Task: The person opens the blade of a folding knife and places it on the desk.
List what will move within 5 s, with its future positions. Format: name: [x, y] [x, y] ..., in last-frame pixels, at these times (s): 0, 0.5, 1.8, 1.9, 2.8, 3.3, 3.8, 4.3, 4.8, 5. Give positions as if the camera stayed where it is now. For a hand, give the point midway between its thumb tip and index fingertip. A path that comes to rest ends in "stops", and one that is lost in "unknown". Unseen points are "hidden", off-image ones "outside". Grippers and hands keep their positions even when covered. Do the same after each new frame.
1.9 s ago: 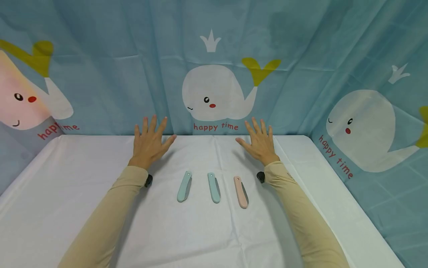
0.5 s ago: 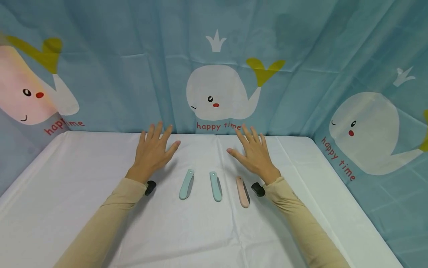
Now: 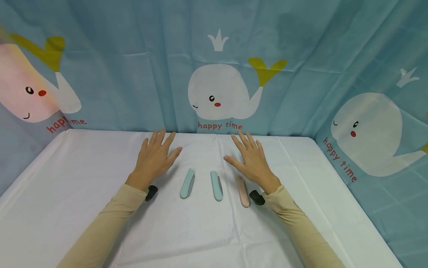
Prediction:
mint green folding knife: [187, 183] [187, 183] [187, 183] [187, 183] [188, 183] [188, 181] [191, 174] [193, 172] [196, 171] [196, 171]
left hand: [171, 141] [174, 149] [177, 167] [177, 168] [180, 188] [181, 186] [181, 179] [184, 177] stops

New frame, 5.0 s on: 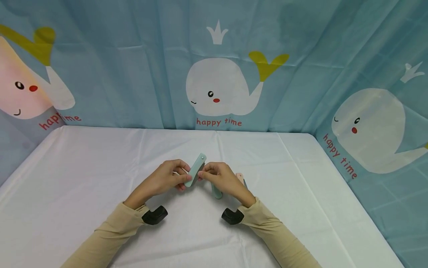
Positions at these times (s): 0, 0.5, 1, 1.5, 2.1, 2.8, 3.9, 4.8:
mint green folding knife: [195, 170] [196, 169] [196, 166] [196, 167] [193, 163] [194, 160] [194, 158] [196, 160]
left hand: [185, 176] [185, 175] [187, 173] [188, 177] [186, 176] [186, 171] [188, 166] [187, 172]
right hand: [194, 176] [197, 176] [195, 178] [196, 179] [200, 176] [202, 169] [210, 165] [215, 160]

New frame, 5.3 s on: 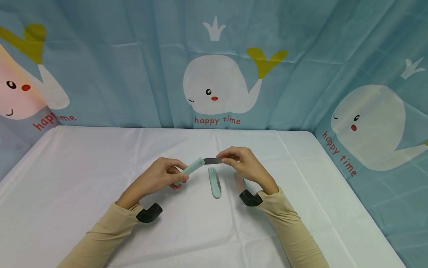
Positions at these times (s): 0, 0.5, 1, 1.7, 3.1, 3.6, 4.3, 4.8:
mint green folding knife: [196, 165] [197, 169] [198, 169] [197, 171] [196, 159] [192, 153] stops
left hand: [184, 177] [183, 179] [184, 181] [182, 181] [177, 165] [175, 159] stops
right hand: [215, 160] [215, 160] [215, 160] [214, 162] [215, 151] [211, 144] [210, 139] [209, 140]

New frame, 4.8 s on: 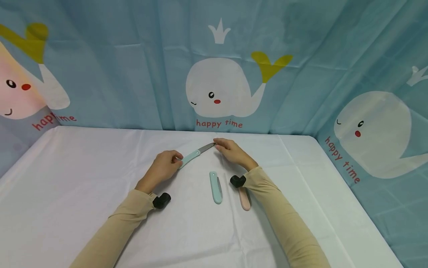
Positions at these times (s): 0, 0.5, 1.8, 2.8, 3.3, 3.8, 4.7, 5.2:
mint green folding knife: [216, 188] [216, 188] [216, 188] [212, 189] [210, 186] [209, 179] [209, 171] [209, 170]
left hand: [176, 160] [178, 158] [196, 179] [203, 194] [201, 192] [198, 187] [199, 178] [201, 178]
right hand: [211, 143] [212, 146] [209, 170] [210, 178] [210, 175] [210, 169] stops

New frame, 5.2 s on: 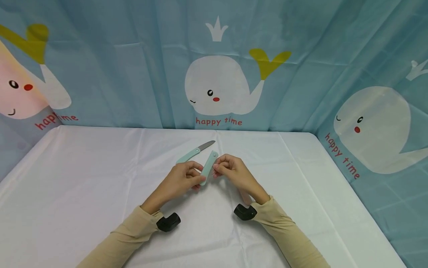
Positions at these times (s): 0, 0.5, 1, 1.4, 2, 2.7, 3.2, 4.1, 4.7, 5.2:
mint green folding knife: [209, 167] [209, 167] [207, 165] [206, 163] [203, 158] [201, 157] [201, 157] [202, 156] [202, 157] [202, 162]
left hand: [200, 176] [199, 175] [197, 173] [197, 171] [193, 168] [193, 168] [194, 167] [196, 168] [193, 169] [191, 174]
right hand: [210, 167] [211, 168] [206, 171] [202, 178] [209, 174] [207, 173] [206, 174] [212, 171] [218, 165] [222, 162]

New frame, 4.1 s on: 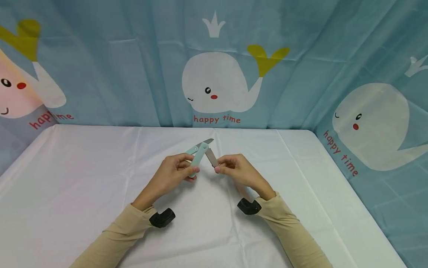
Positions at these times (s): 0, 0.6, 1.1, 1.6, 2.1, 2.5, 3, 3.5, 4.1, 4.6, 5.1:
mint green folding knife: [200, 155] [200, 156] [200, 160] [202, 170] [204, 176] [204, 174] [205, 174] [204, 167] [203, 160] stops
left hand: [194, 167] [191, 168] [189, 173] [189, 184] [189, 191] [191, 187] [191, 185] [189, 177] [190, 168] stops
right hand: [210, 169] [216, 164] [220, 160] [222, 159] [220, 161] [222, 158] [223, 159] [219, 151] [217, 143] stops

